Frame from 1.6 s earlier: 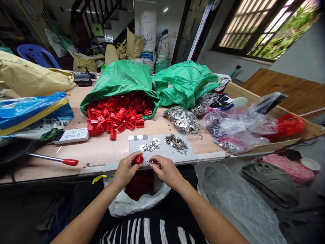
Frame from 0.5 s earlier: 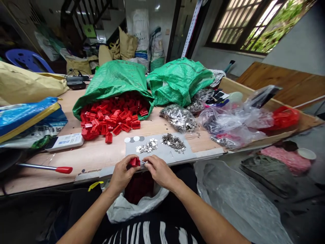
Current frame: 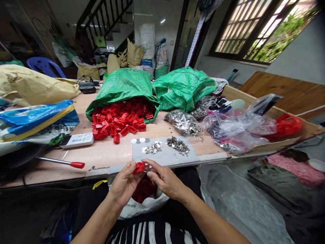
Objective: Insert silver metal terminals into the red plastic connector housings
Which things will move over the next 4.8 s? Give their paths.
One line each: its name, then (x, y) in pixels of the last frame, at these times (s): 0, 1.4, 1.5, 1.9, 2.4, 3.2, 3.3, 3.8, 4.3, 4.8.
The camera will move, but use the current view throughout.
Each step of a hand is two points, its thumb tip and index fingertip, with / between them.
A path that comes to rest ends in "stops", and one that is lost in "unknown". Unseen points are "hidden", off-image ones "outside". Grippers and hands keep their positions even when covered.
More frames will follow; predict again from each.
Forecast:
red plastic connector housing: (117, 138) (117, 138) (117, 138) (115, 137) (132, 173) (139, 175) (138, 175) (139, 176) (141, 176) (142, 173)
small yellow-handled screwdriver: (150, 167) (143, 154) (137, 151) (139, 158) (143, 169) hidden hidden hidden hidden (175, 147)
left hand: (136, 162)/(138, 163) (146, 186)/(145, 179) (144, 186)/(145, 178) (138, 181)/(140, 176) (138, 175)/(135, 167) (142, 177)/(137, 173) (142, 177)/(136, 173) (143, 177)/(137, 173) (144, 177)/(138, 172) (144, 173)/(142, 165)
right hand: (148, 173)/(142, 161) (140, 156)/(138, 155) (133, 153)/(131, 151) (115, 147)/(112, 145) (136, 169)/(133, 169) (170, 145)/(169, 144) (169, 146)/(168, 146) (169, 146)/(169, 147) (172, 145)/(170, 145) (168, 148)/(168, 147)

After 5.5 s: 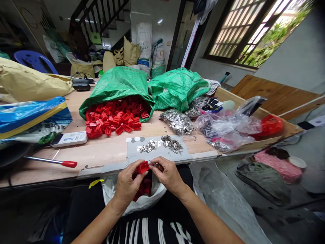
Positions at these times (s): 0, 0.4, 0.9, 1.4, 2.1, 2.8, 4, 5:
red plastic connector housing: (143, 167) (143, 170) (146, 172) (147, 171) (140, 169) (142, 172) (145, 177) (135, 166)
small yellow-handled screwdriver: (157, 165) (156, 168) (159, 168) (159, 169) (157, 170) (158, 173) (158, 172) (164, 145)
left hand: (146, 173)/(144, 161) (146, 173)/(146, 162) (145, 169)/(147, 170) (146, 169)/(147, 172) (144, 171)/(141, 164) (145, 175)/(144, 165) (148, 180)/(147, 171) (139, 170)/(136, 161)
right hand: (151, 166)/(150, 166) (151, 167)/(149, 169) (151, 168)/(151, 169) (150, 170)/(150, 171) (152, 169)/(151, 170) (150, 170)/(148, 172) (149, 176)/(153, 173) (160, 145)/(159, 145)

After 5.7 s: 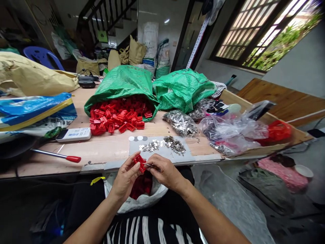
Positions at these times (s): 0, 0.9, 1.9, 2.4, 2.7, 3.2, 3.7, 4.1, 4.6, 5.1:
red plastic connector housing: (140, 163) (138, 157) (140, 159) (140, 160) (139, 160) (140, 160) (136, 163) (137, 167) (138, 170) (141, 175)
small yellow-handled screwdriver: (154, 167) (155, 163) (148, 164) (148, 164) (149, 164) (147, 165) (146, 166) hidden hidden hidden
left hand: (140, 163)/(140, 151) (142, 163)/(141, 154) (143, 164)/(144, 156) (143, 165)/(145, 157) (143, 165)/(144, 157) (142, 165)/(145, 158) (142, 166)/(141, 159) (134, 162)/(137, 162) (135, 164)/(139, 163) (138, 172)/(138, 174)
right hand: (149, 168)/(144, 168) (151, 164)/(147, 160) (149, 165)/(145, 164) (148, 164)/(144, 165) (148, 166)/(145, 165) (147, 165)/(144, 165) (147, 168)/(144, 164) (144, 173)/(140, 160) (145, 165)/(139, 166) (141, 177)/(140, 169)

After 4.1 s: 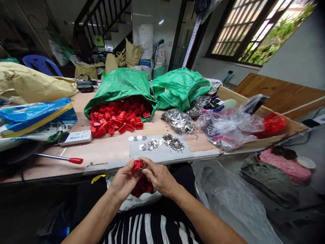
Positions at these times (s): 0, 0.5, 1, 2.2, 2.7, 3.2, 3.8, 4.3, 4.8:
red plastic connector housing: (137, 165) (138, 167) (141, 172) hidden hidden hidden hidden hidden hidden
red plastic connector housing: hidden hidden hidden hidden hidden (90, 146) (90, 146) (104, 145) (135, 174)
small yellow-handled screwdriver: hidden hidden hidden hidden (151, 154) (176, 178) (138, 160) (112, 148) (146, 177)
left hand: (134, 160)/(137, 160) (135, 162)/(139, 162) (139, 170)/(138, 172) (136, 198)/(132, 207) (148, 188)/(148, 186) unknown
right hand: (144, 170)/(139, 159) (144, 162)/(139, 164) (142, 175)/(140, 167) (130, 137)/(127, 124) (143, 156)/(141, 154) (167, 177)/(164, 175) (106, 159)/(99, 153) (106, 149)/(107, 148) (136, 178)/(135, 179)

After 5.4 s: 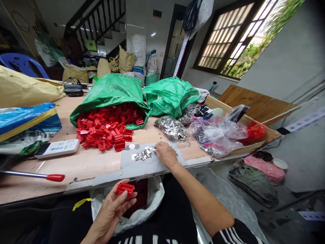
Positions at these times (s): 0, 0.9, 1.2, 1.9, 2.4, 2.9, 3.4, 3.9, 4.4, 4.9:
red plastic connector housing: (125, 190) (126, 179) (128, 184) (131, 189) (131, 190) (134, 194) (137, 197) (140, 186) stops
small yellow-handled screwdriver: (145, 182) (155, 168) (148, 175) (145, 182) (148, 185) (151, 181) (153, 185) (156, 180) stops
silver metal terminal: hidden (143, 170) (134, 177) (136, 181) (137, 182) hidden hidden hidden hidden hidden
left hand: (128, 189)/(127, 179) (131, 182)/(126, 171) (126, 179)/(129, 166) (130, 182)/(136, 184) (130, 182)/(138, 178) (132, 185)/(139, 175) (136, 188)/(142, 178) (144, 192)/(143, 176) (142, 188)/(142, 175) (142, 190)/(142, 176)
right hand: (156, 151)/(155, 149) (146, 166)/(145, 168) (138, 176)/(138, 176) (137, 179)/(134, 182) (139, 183)/(136, 184) (139, 185)/(142, 186) (141, 191)/(144, 189) (144, 182)/(147, 181) (145, 179)/(146, 182) (144, 180)/(146, 184)

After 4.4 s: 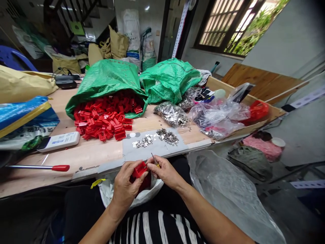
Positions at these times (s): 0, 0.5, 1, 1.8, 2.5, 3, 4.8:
red plastic connector housing: (140, 170) (141, 171) (142, 176) (135, 170) (135, 165) (138, 168) hidden
small yellow-handled screwdriver: (157, 164) (157, 164) (156, 165) (155, 159) (154, 154) (152, 160) hidden
left hand: (145, 172)/(144, 160) (145, 173)/(144, 161) (146, 176)/(148, 164) (138, 172)/(132, 164) (138, 168)/(135, 160) (142, 170)/(142, 162) unknown
right hand: (147, 164)/(149, 166) (146, 164)/(149, 168) (145, 168)/(150, 170) (156, 139)/(156, 138) (144, 155)/(145, 156) (143, 161)/(144, 161) (142, 177)/(143, 174)

